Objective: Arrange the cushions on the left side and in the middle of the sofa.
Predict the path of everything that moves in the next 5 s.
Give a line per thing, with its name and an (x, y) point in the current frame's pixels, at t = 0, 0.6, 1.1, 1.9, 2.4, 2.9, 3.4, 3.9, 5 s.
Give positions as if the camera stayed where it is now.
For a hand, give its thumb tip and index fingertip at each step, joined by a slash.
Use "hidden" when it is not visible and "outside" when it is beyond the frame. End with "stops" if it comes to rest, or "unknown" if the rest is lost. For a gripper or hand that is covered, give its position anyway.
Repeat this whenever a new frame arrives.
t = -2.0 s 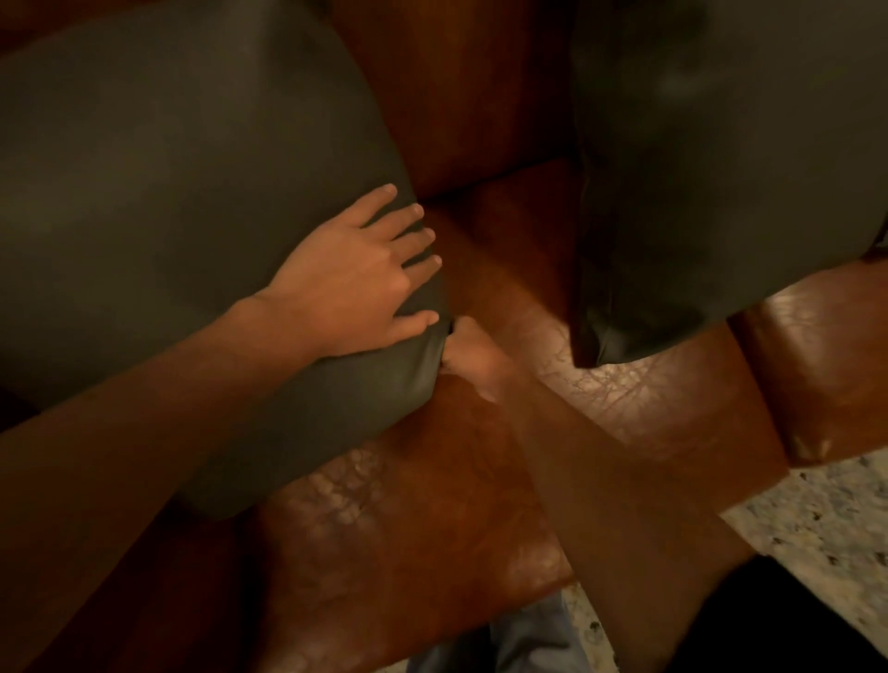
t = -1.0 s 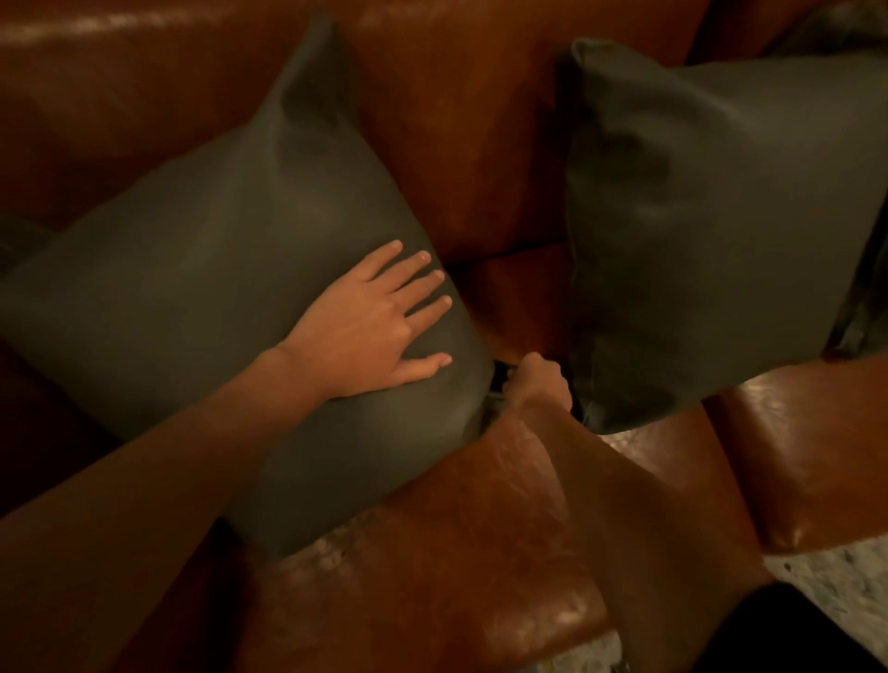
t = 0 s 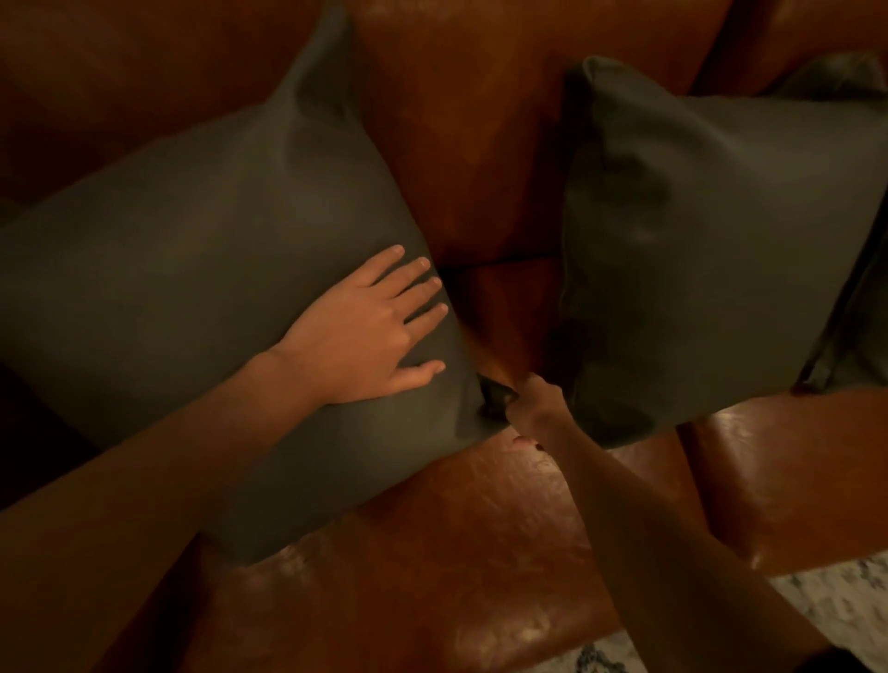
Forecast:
gray-green square cushion: (250, 305) (222, 333) (228, 361) (225, 335) (225, 342) (256, 316) (281, 323) (288, 328) (264, 351)
left hand: (438, 354)/(425, 298) (333, 296)/(337, 262) (118, 381)/(39, 336) (186, 539)/(174, 525) unknown
right hand: (508, 405)/(510, 391) (424, 228)/(439, 201) (92, 288)/(49, 212) (99, 567)/(38, 552) (215, 567)/(143, 539) (207, 567)/(137, 518) (211, 580)/(127, 529) (185, 567)/(112, 500) (134, 539)/(109, 478)

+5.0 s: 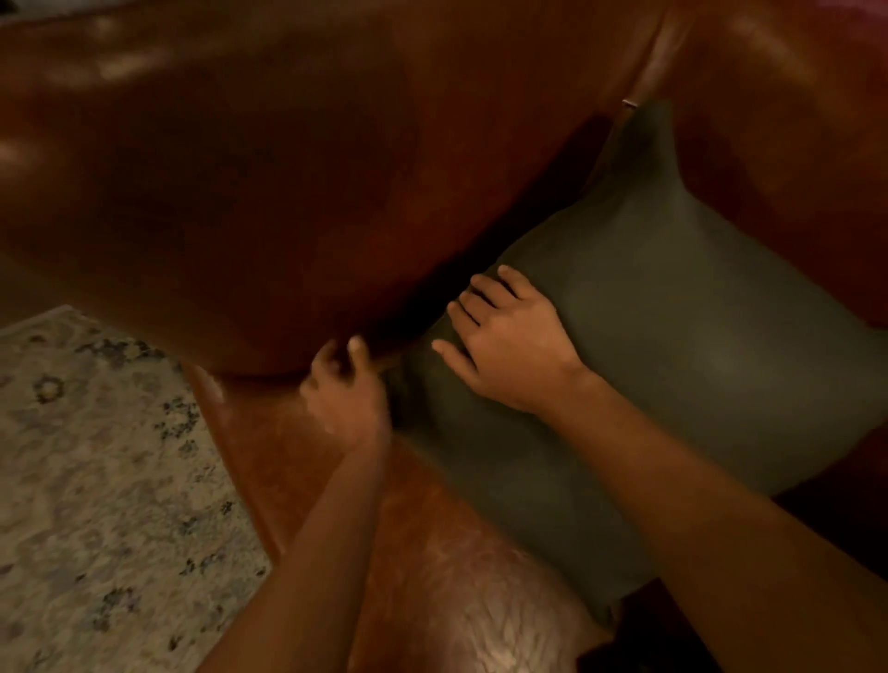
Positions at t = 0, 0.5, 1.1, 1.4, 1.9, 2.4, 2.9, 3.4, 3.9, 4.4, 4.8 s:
gray-green square cushion: (624, 368) (629, 392) (614, 369) (614, 371) (605, 375) (694, 313) (652, 312) (648, 322) (639, 320) (641, 311) (623, 321)
left hand: (348, 342)/(337, 343) (579, 251)/(527, 218) (682, 289)/(699, 212) (710, 298)/(734, 220) (685, 200)/(621, 174) (718, 95)/(701, 89) (682, 128)/(653, 107) (723, 113)/(687, 85) (722, 268)/(758, 214) (659, 297)/(734, 200) (559, 347)/(652, 289)
right hand: (437, 339)/(456, 295) (632, 273)/(646, 211) (748, 343)/(780, 302) (789, 344)/(867, 319) (853, 323)/outside outside (879, 299)/outside (874, 307)/outside (747, 256)/(799, 211) (745, 317)/(856, 281) (670, 395)/(809, 328)

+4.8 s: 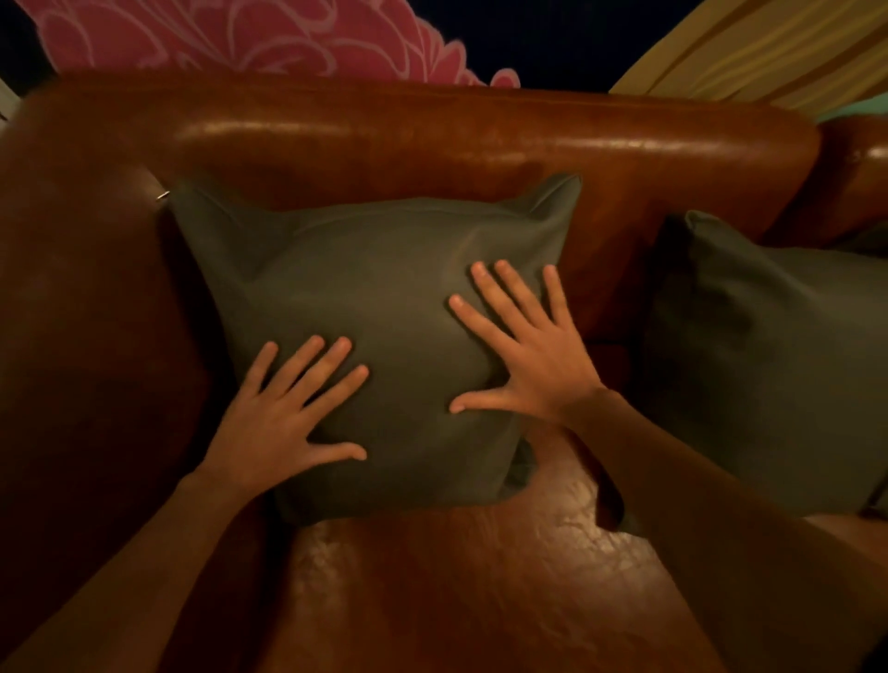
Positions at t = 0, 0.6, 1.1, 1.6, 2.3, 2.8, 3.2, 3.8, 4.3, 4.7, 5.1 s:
left hand: (368, 444)/(368, 358) (364, 420)/(249, 297) (296, 312)/(251, 277) (277, 326)/(239, 290) (342, 298)/(244, 239) (348, 303)/(285, 238) (567, 346)/(547, 264) outside (874, 332)/(815, 263) (852, 297)/(774, 238) (809, 275)/(707, 252)
right hand: (448, 397)/(458, 288) (464, 405)/(497, 264) (477, 300)/(554, 261) (447, 291)/(514, 237) (470, 301)/(578, 232) (480, 322)/(588, 230) (615, 347)/(697, 253) outside outside outside outside

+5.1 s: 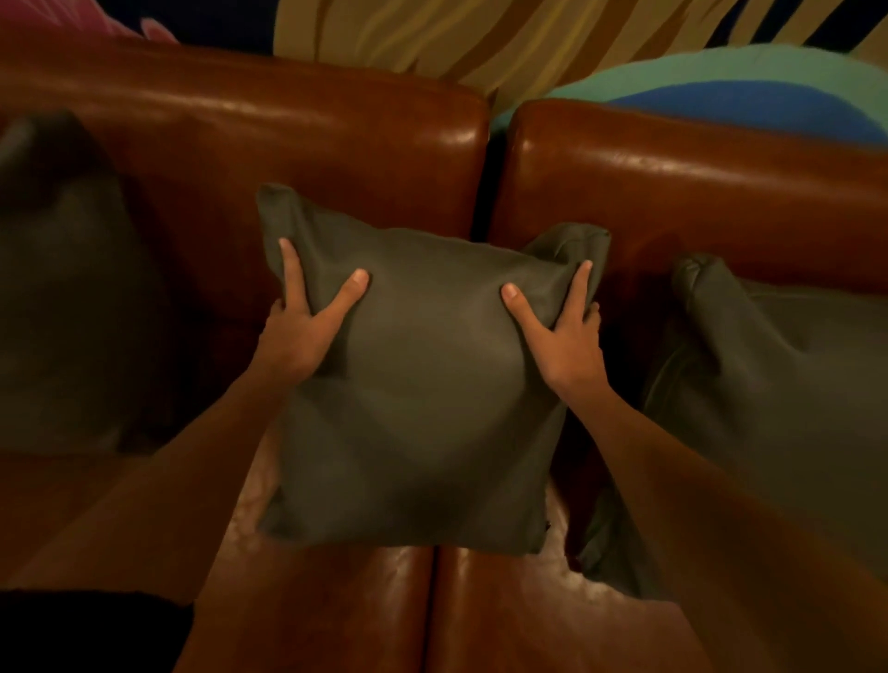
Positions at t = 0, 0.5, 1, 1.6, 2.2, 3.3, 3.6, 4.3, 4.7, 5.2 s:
gray-green square cushion: (423, 382) (439, 373) (438, 340) (452, 341) (432, 354) (420, 361) stops
left hand: (362, 270)/(281, 233) (337, 262)/(286, 218) (329, 249)/(273, 196) (340, 267)/(285, 210) (326, 267)/(259, 211) (501, 353)/(474, 212) (670, 456)/(679, 320) (864, 529)/(846, 406) (854, 431)/(823, 326) (843, 368)/(733, 290)
right hand: (506, 286)/(588, 257) (531, 274)/(608, 233) (538, 279)/(648, 234) (536, 304)/(649, 245) (519, 311)/(627, 255) (617, 363)/(736, 302) (740, 455)/(853, 383) outside outside outside

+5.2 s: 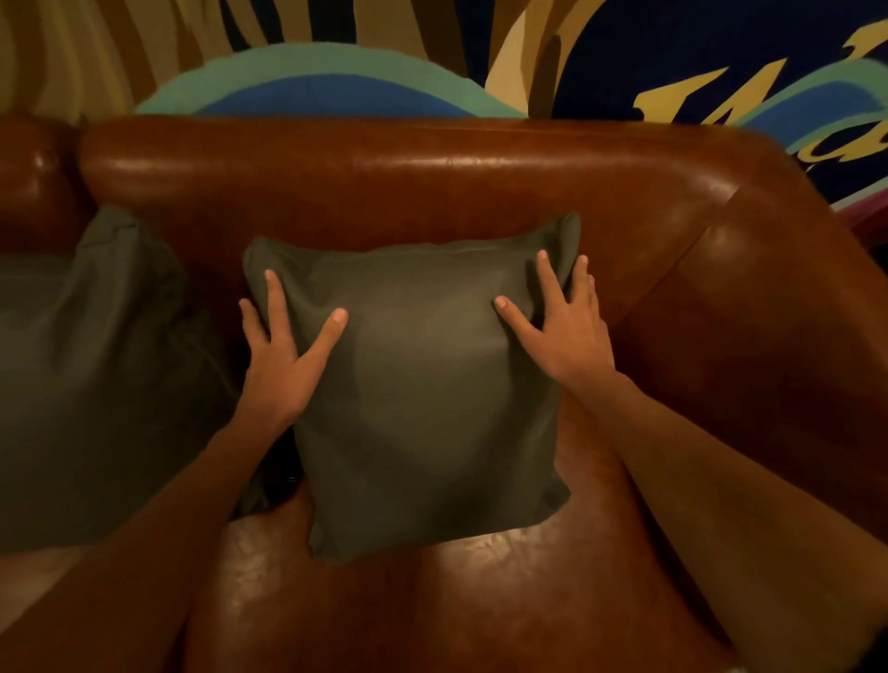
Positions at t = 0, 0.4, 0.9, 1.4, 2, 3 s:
gray-green square cushion: (423, 389) (431, 382) (435, 387) (561, 329) (542, 325) (549, 333)
left hand: (344, 314)/(264, 265) (335, 278)/(238, 286) (320, 277)/(290, 288) (454, 212)/(417, 213) (446, 231)/(407, 234) (478, 242)/(442, 247)
right hand: (498, 298)/(543, 246) (502, 262)/(586, 231) (531, 261)/(560, 274) (723, 224)/(745, 236) (676, 244)/(699, 248) (683, 263)/(721, 261)

